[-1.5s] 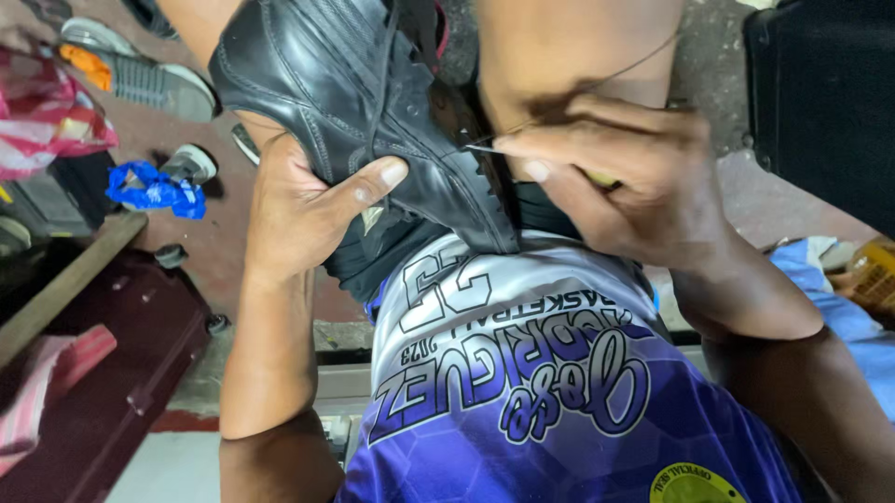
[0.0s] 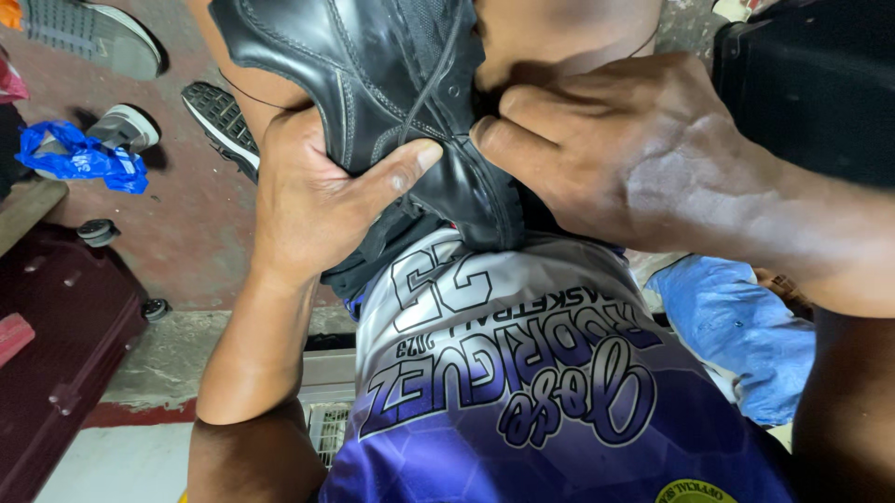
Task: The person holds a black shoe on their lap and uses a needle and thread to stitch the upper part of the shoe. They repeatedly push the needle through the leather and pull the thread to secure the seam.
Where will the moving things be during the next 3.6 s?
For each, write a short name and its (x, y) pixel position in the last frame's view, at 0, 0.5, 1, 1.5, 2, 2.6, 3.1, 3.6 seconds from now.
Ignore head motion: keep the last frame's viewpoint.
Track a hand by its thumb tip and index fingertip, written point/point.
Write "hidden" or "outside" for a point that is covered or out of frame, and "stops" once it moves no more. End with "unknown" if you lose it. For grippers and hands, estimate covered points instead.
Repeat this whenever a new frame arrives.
black leather shoe: (399, 95) (405, 91) (406, 80) (437, 107) (429, 110) (429, 107) (435, 107) (439, 101)
stitching awl needle with thread: (471, 136) (486, 130) (499, 125) (511, 120) (504, 118) (494, 125) (492, 125) (519, 106)
left hand: (429, 150)/(423, 122) (433, 132)/(421, 114) (440, 134)/(428, 118) (247, 149)/(235, 121) (295, 117)/(322, 115) (410, 128)/(406, 147) (420, 141)/(406, 153) (401, 115)/(406, 114)
right hand: (520, 153)/(492, 127) (506, 152)/(492, 128) (475, 129)/(490, 112) (517, 127)/(534, 116) (517, 127)/(528, 117) (509, 140)/(522, 122) (505, 149)/(538, 128) (567, 118)/(639, 83)

